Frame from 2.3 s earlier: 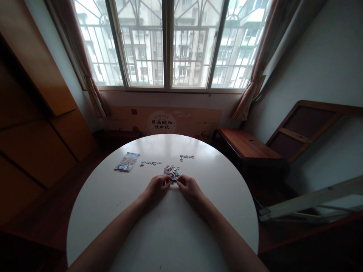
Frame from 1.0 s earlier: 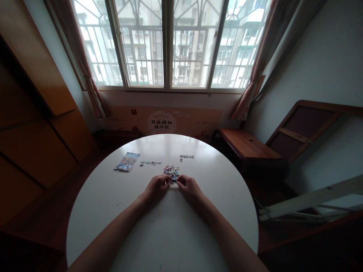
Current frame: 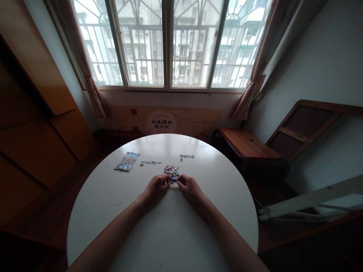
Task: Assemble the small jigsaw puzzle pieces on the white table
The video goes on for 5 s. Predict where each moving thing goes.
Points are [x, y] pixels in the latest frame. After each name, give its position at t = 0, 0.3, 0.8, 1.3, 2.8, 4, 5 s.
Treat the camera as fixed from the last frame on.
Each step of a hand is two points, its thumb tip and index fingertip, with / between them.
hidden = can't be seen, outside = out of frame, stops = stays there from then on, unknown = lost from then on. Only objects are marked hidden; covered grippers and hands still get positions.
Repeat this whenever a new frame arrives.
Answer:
small dark multicolored jigsaw piece: [172, 179] [172, 179] [172, 179] [172, 179] [172, 178] [171, 178] [147, 166]
left hand: [170, 182]/[172, 182] [170, 182]/[172, 182] [170, 182]/[172, 182] [170, 182]/[172, 182] [170, 181]/[172, 182] [171, 181]/[171, 181] [141, 169]/[142, 164]

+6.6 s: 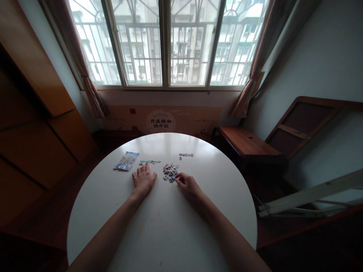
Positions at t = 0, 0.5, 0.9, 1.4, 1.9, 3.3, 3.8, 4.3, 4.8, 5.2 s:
left hand: [154, 173]/[149, 166] [154, 172]/[149, 163] [167, 179]/[170, 173] [167, 180]/[168, 178] [166, 182]/[169, 182] [172, 183]/[174, 182] stops
right hand: [177, 181]/[175, 180] [177, 181]/[175, 180] [183, 175]/[180, 174] [182, 177]/[179, 176] [179, 177]/[177, 177] [176, 182]/[175, 183] [177, 180]/[176, 183] [176, 181]/[176, 183] stops

